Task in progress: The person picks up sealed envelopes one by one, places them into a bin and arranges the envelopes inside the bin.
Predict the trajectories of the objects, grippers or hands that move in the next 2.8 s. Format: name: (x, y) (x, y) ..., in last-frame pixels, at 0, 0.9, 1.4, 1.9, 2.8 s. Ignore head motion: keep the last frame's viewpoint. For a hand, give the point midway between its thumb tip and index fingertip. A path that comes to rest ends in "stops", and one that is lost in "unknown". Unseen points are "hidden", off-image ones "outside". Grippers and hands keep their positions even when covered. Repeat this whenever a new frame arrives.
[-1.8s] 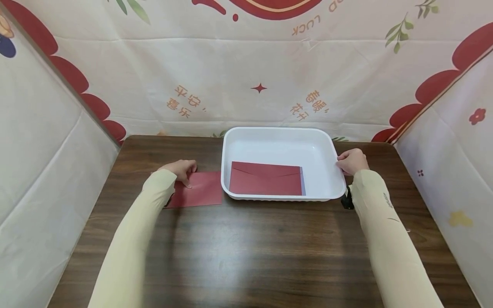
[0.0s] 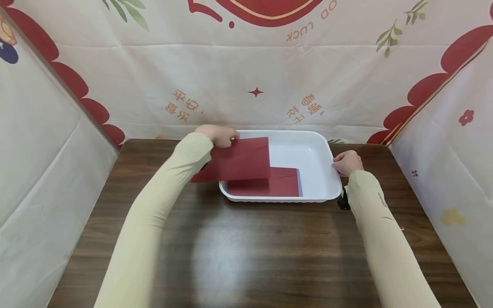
red envelope: (233, 160) (267, 171) (266, 177) (265, 181) (267, 183)
left hand: (241, 144) (278, 155) unknown

